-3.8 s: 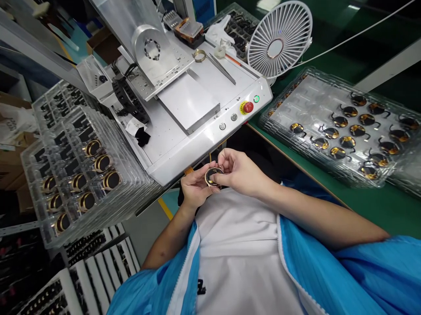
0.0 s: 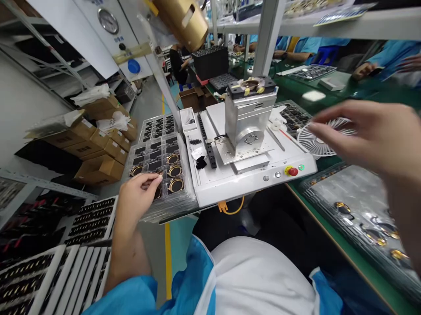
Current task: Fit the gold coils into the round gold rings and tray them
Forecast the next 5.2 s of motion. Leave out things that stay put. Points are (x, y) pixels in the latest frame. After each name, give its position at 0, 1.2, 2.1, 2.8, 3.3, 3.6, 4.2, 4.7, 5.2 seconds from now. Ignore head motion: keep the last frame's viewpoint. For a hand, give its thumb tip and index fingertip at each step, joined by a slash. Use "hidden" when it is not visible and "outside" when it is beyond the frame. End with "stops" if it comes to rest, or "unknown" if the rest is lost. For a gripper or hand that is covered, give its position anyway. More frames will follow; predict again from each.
round gold ring: (251, 84) (311, 174) (272, 211) (258, 211) (266, 225) (257, 221) (251, 219) (245, 213) (246, 211)
black disc with gold coil: (342, 207) (342, 207) (342, 207) (347, 205) (285, 204) (275, 204) (265, 199) (258, 193) (261, 193)
round gold ring: (157, 179) (249, 83) (241, 77) hidden hidden hidden hidden hidden hidden
left hand: (160, 178)/(161, 178) (257, 113)/(254, 88) (270, 218)/(268, 199) (265, 219)/(260, 204) (269, 233)/(273, 205) (260, 230)/(264, 205) (253, 228)/(258, 202) (246, 218)/(251, 197) (246, 215)/(252, 195)
right hand: (303, 125)/(305, 123) (301, 172)/(307, 158) (272, 228)/(275, 198) (341, 205)/(346, 204) (285, 211)/(278, 213) (273, 211)/(268, 196) (270, 199)/(271, 204) (272, 191)/(269, 187) (269, 197)/(261, 194)

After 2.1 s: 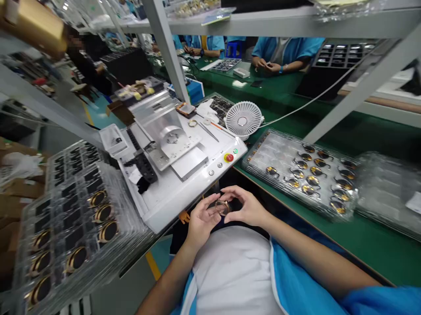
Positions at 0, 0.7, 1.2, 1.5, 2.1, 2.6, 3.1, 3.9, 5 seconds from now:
round gold ring: (223, 207) (214, 210) (219, 225) (211, 226) (207, 225) (199, 222) (200, 220) (202, 225) (212, 227)
black disc with gold coil: (272, 171) (275, 169) (226, 198) (217, 203) (209, 201) (202, 199) (205, 197) (191, 197) (208, 203)
left hand: (221, 216)/(217, 197) (220, 217)/(214, 204) (217, 237)/(222, 201) (210, 237)/(214, 205) (206, 238)/(210, 204) (196, 232)/(203, 201) (195, 230)/(203, 199) (209, 238)/(191, 200) (219, 243)/(204, 207)
right hand: (225, 225)/(222, 193) (272, 171)/(275, 169) (231, 202)/(226, 208) (221, 209)/(212, 197) (216, 198)/(218, 202) (216, 189)/(211, 187) (216, 195)/(208, 196) (203, 164)/(211, 163) (205, 206)/(209, 202)

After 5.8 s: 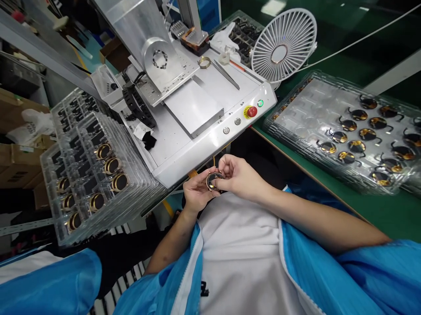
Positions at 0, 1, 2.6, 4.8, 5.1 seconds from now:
round gold ring: (214, 181) (216, 181) (212, 172) hidden hidden
black disc with gold coil: (215, 180) (217, 180) (212, 172) hidden hidden
round gold ring: (63, 185) (63, 185) (63, 185) (48, 176) (20, 165)
left hand: (219, 194)/(207, 171) (222, 190)/(210, 172) (220, 180)/(199, 158) (56, 186)/(58, 184) (45, 180)/(43, 182)
right hand: (213, 183)/(220, 171) (209, 180)/(224, 180) (205, 180)/(220, 177) unknown

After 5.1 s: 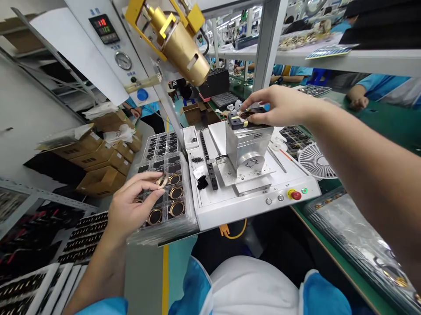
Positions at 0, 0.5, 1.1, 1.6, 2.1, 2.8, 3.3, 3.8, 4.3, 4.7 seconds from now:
round gold ring: (251, 113) (264, 100) (322, 196) (297, 213) (290, 231) (269, 238) (269, 244) (267, 254) (267, 258) (256, 240)
round gold ring: (162, 180) (240, 112) (257, 112) (263, 111) (263, 111) (263, 111) (263, 111) hidden hidden hidden
black disc with gold coil: (395, 276) (395, 276) (395, 276) (395, 276) (395, 276) (412, 271) (415, 270) (288, 235) (281, 227) (266, 218)
left hand: (161, 191)/(160, 192) (242, 117)/(237, 121) (259, 145)/(255, 120) (249, 173)/(251, 136) (276, 238)/(275, 218) (272, 241)/(268, 225) (276, 256)/(271, 235) (268, 270)/(276, 234) (269, 275)/(269, 223) (258, 250)/(259, 218)
right hand: (248, 119)/(244, 111) (260, 112)/(264, 100) (324, 195)/(322, 188) (293, 214)/(298, 190) (291, 236)/(290, 206) (389, 266)/(394, 270) (385, 266)/(396, 267) (293, 236)/(283, 228) (282, 229)/(277, 231) (271, 192)/(278, 195)

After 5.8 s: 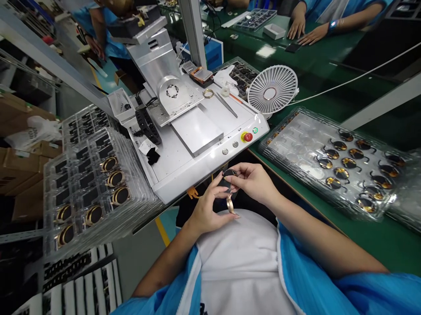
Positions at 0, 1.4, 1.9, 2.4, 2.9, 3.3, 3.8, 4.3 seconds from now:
round gold ring: (230, 204) (219, 201) (219, 201) (220, 202) (221, 200) (223, 202) stops
black disc with gold coil: (230, 175) (238, 188) (239, 190) (239, 190) (238, 195) (232, 198) stops
left hand: (236, 221)/(228, 191) (228, 221)/(212, 187) (229, 222)/(213, 188) (231, 223)/(213, 191) (230, 219)/(216, 188) (230, 222)/(216, 191) stops
right hand: (222, 180)/(226, 177) (236, 190)/(243, 190) (237, 191)/(244, 191) (236, 190)/(243, 192) (235, 196)/(241, 198) (225, 207)/(236, 201) (223, 206)/(233, 194) (221, 203)/(231, 192)

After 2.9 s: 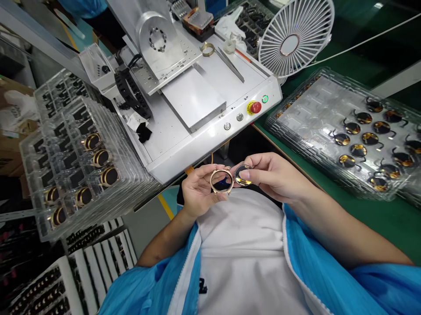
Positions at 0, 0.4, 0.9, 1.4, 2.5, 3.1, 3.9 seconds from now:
round gold ring: (221, 181) (223, 183) (225, 182) (225, 182) (205, 175) (205, 178) (206, 181)
black disc with gold coil: (243, 176) (232, 181) (226, 181) (226, 182) (205, 174) (205, 178) (206, 181)
left hand: (230, 201)/(215, 167) (231, 203)/(216, 171) (234, 199)/(218, 172) (231, 199)/(216, 171) (206, 182)/(200, 167) (217, 186)/(194, 162) (217, 186)/(199, 165)
right hand: (238, 177)/(243, 178) (225, 189)/(238, 182) (223, 187)/(234, 174) (221, 184)/(232, 172) (206, 123)/(221, 130) (201, 161)/(218, 160) (203, 185)/(215, 185)

